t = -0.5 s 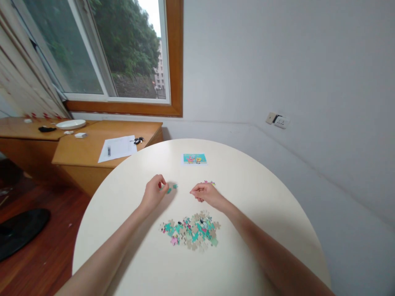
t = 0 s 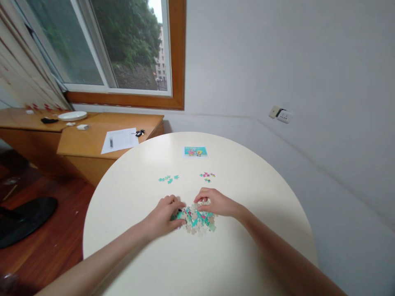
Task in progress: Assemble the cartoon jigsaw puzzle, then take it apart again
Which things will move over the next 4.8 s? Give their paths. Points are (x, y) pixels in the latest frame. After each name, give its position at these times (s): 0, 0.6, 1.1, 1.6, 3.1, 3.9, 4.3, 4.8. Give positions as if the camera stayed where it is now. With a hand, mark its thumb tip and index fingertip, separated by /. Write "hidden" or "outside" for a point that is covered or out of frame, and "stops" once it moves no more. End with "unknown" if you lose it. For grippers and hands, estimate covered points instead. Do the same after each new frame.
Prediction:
yellow-green puzzle piece: hidden (192, 186) (192, 186) (189, 185) (214, 180) (215, 180) (214, 180) (209, 182)
left hand: (184, 221)/(186, 207) (192, 188)/(191, 193) (192, 187)/(191, 187) (190, 187)/(189, 185) (191, 190)/(190, 187) (200, 207)/(200, 199) (199, 218)/(202, 211) (197, 212)/(198, 210)
right hand: (198, 209)/(194, 204) (195, 202)/(198, 199) (193, 188)/(194, 193) (194, 187)/(191, 187) (214, 179)/(216, 180) (214, 175)/(217, 179) (211, 178)/(215, 180) (202, 205)/(201, 202)

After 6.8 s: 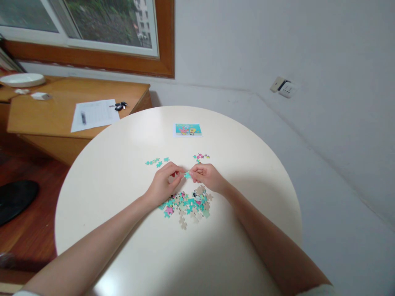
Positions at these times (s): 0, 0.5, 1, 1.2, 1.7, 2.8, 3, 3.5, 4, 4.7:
teal puzzle piece: (187, 174) (187, 176) (188, 175) (190, 190) (190, 190) (189, 182) (188, 181) stops
left hand: (182, 174)/(185, 174) (187, 180)/(189, 173) (185, 175)/(183, 177) (183, 175)/(182, 178) (182, 175)/(182, 179) (186, 185)/(188, 183) stops
right hand: (187, 173)/(191, 178) (187, 173)/(191, 179) (187, 175)/(189, 179) (187, 176)/(188, 179) (191, 192)/(190, 186) (188, 187)/(189, 181) stops

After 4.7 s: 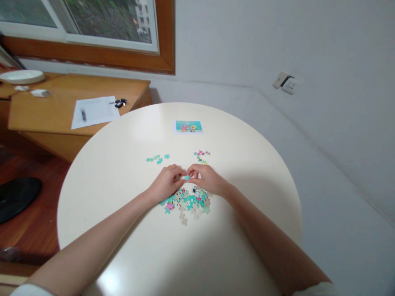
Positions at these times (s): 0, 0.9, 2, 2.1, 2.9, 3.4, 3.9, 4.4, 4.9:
teal puzzle piece: (187, 177) (167, 164) (161, 164) (162, 164) (161, 166) stops
teal puzzle piece: hidden hidden (189, 174) (196, 165) (211, 160) stops
teal multicolored puzzle piece: hidden hidden hidden hidden hidden hidden hidden (184, 196) (182, 179)
left hand: (184, 180)/(187, 179) (166, 163)/(166, 166) (161, 166)/(161, 167) (161, 166)/(161, 167) (167, 163)/(164, 169) (178, 202)/(179, 197) (181, 199)/(180, 199) (181, 197)/(177, 200) (182, 176)/(176, 185)
right hand: (188, 181)/(187, 177) (181, 198)/(180, 192) (189, 172)/(191, 172) (196, 163)/(197, 163) (214, 159)/(213, 158) stops

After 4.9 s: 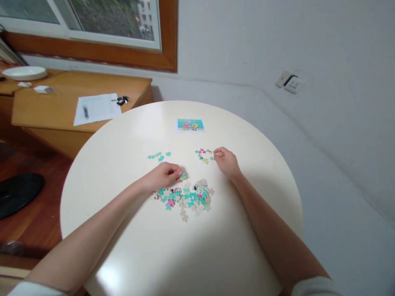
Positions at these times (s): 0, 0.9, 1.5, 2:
teal multicolored puzzle piece: (183, 176) (184, 173) (214, 165) (214, 165)
left hand: (184, 174)/(177, 182) (185, 173)/(183, 176) (188, 191)/(188, 184) (186, 189)/(188, 187)
right hand: (216, 156)/(212, 154) (186, 173)/(186, 177) (212, 163)/(220, 170) (213, 164)/(222, 171)

